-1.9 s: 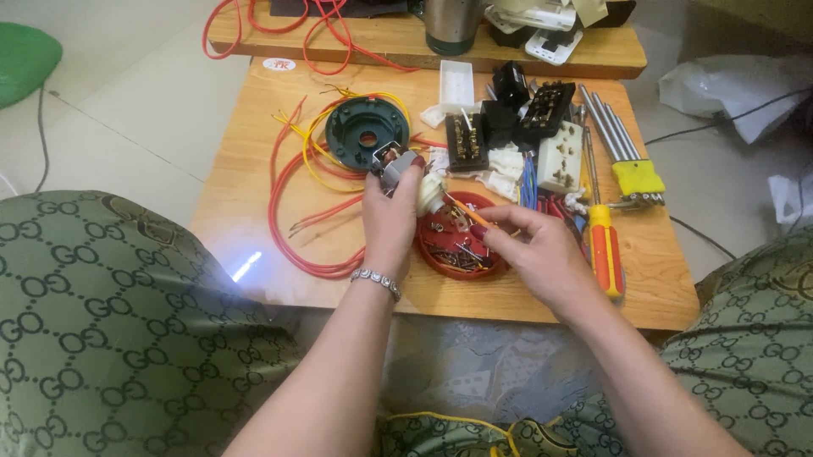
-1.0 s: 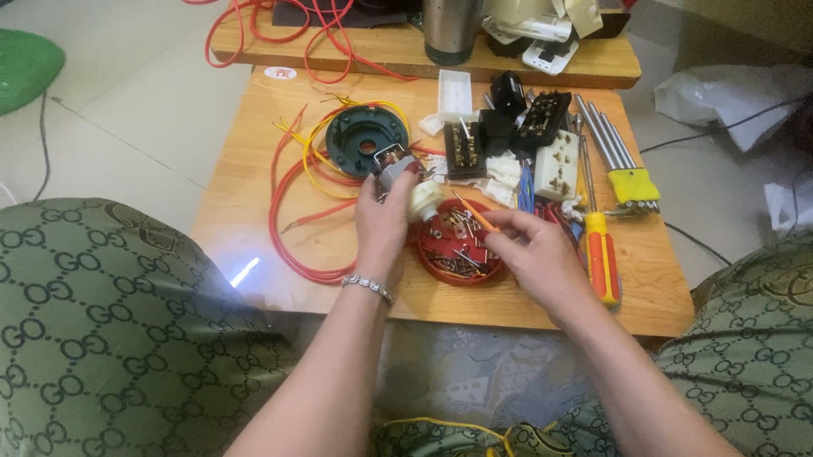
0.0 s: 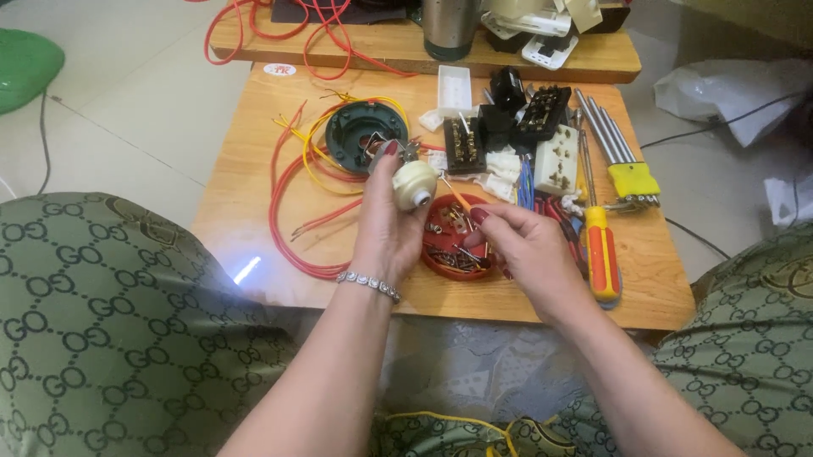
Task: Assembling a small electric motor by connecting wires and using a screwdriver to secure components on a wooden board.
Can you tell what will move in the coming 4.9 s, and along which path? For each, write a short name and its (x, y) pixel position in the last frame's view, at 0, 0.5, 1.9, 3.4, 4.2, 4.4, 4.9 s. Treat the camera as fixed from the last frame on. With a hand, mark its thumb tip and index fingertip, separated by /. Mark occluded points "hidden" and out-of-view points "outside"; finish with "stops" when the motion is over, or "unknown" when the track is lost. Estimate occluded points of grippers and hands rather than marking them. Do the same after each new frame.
small electric motor with cream mounting plate: (399, 165) (395, 173) (393, 173) (387, 172) stops
small orange screwdriver: (467, 209) (463, 215) (467, 223) stops
left hand: (396, 147)/(401, 155) (410, 145)/(404, 158) (413, 145)/(400, 157) (412, 142)/(393, 155) (413, 148)/(395, 158) stops
right hand: (482, 221)/(468, 213) (472, 226)/(465, 208) (473, 236)/(464, 223) (466, 243)/(468, 211) (469, 242)/(467, 218) (475, 234)/(457, 239) (478, 242)/(473, 219)

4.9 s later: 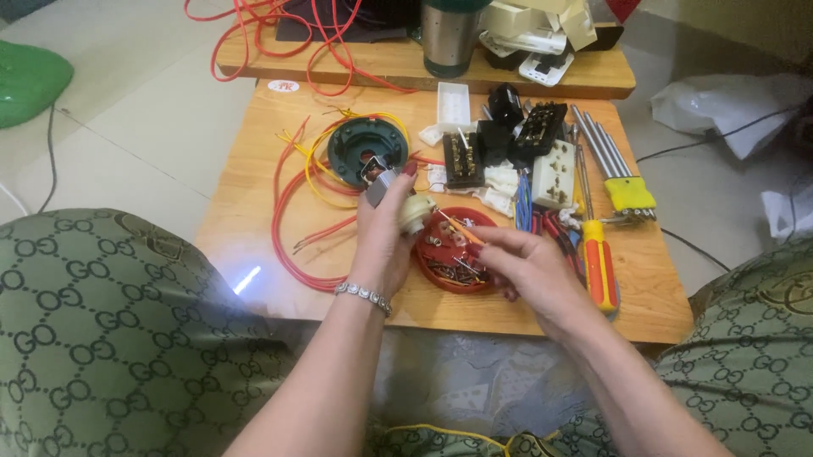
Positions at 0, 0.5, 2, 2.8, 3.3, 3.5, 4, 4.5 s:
small electric motor with cream mounting plate: (387, 189) (389, 190) (391, 186) (395, 172) (396, 180) (391, 180) (393, 182) (398, 180)
left hand: (416, 168)/(395, 176) (420, 169)/(396, 177) (393, 153)/(391, 169) (366, 154)/(399, 164) (381, 155)/(405, 170) (402, 164)/(401, 173) (411, 169)/(400, 172) (421, 171)/(408, 173)
right hand: (479, 255)/(474, 231) (475, 269)/(473, 237) (480, 268)/(476, 241) (475, 255)/(469, 228) (480, 246)/(473, 226) (479, 243)/(472, 227) stops

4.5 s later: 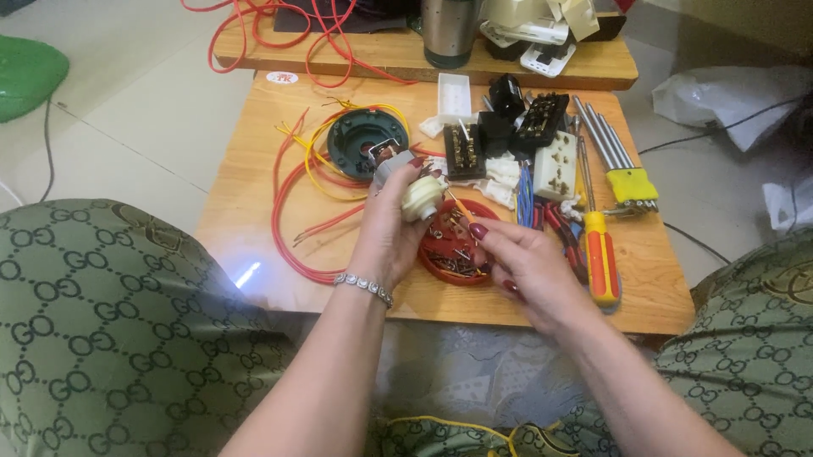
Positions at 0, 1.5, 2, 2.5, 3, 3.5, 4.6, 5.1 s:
small orange screwdriver: (471, 221) (473, 224) (470, 228) (473, 226) (480, 243) (483, 235) stops
right hand: (480, 229)/(468, 218) (479, 239)/(477, 216) (477, 237)/(471, 211) (481, 238)/(469, 207) (472, 230)/(470, 232) (488, 228)/(474, 232) (493, 233)/(472, 234) (493, 238)/(474, 220)

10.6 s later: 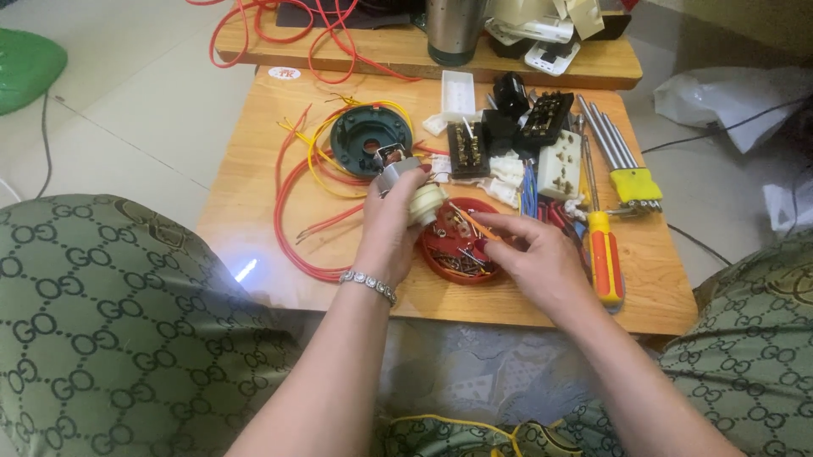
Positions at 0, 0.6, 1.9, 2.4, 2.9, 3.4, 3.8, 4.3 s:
small electric motor with cream mounting plate: (401, 175) (397, 173) (387, 181) (394, 179) (385, 177) (387, 177) (407, 168) (398, 185)
small orange screwdriver: (484, 230) (481, 212) (504, 221) (549, 185) (479, 184) (476, 180) (467, 220) (481, 226)
round cream plastic gear cap: (427, 203) (425, 199) (471, 198) (510, 181) (430, 188) (427, 192) hidden hidden
left hand: (431, 168)/(409, 168) (425, 152)/(399, 159) (355, 161)/(396, 161) (379, 152)/(403, 171) (365, 147)/(394, 164) (371, 147)/(393, 163) (414, 144)/(401, 157) (404, 151)/(391, 161)
right hand: (488, 252)/(479, 221) (465, 213)/(461, 212) (481, 207)/(481, 191) (521, 191)/(529, 173) (451, 198)/(454, 176) (473, 195)/(466, 181) (484, 235)/(469, 213) (498, 242)/(487, 227)

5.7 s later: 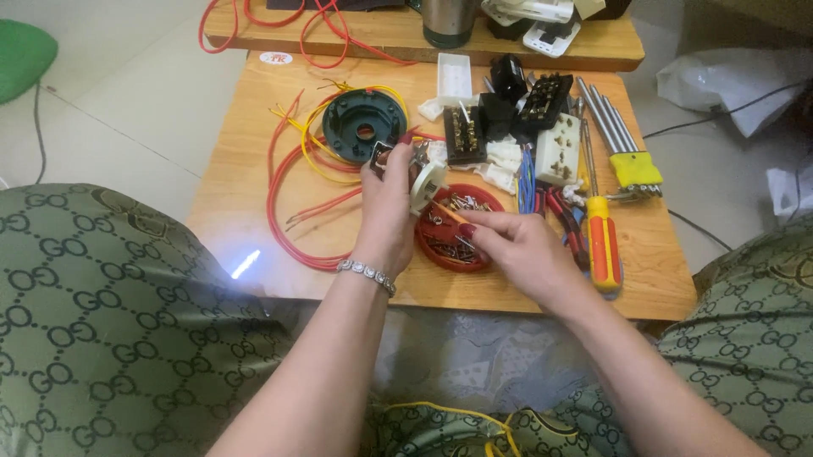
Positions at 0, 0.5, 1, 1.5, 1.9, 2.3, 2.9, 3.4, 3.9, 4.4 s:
small orange screwdriver: (460, 220) (470, 220) (475, 222) (471, 217) (471, 220) (468, 221) (471, 223) (474, 223) (477, 222) (470, 219)

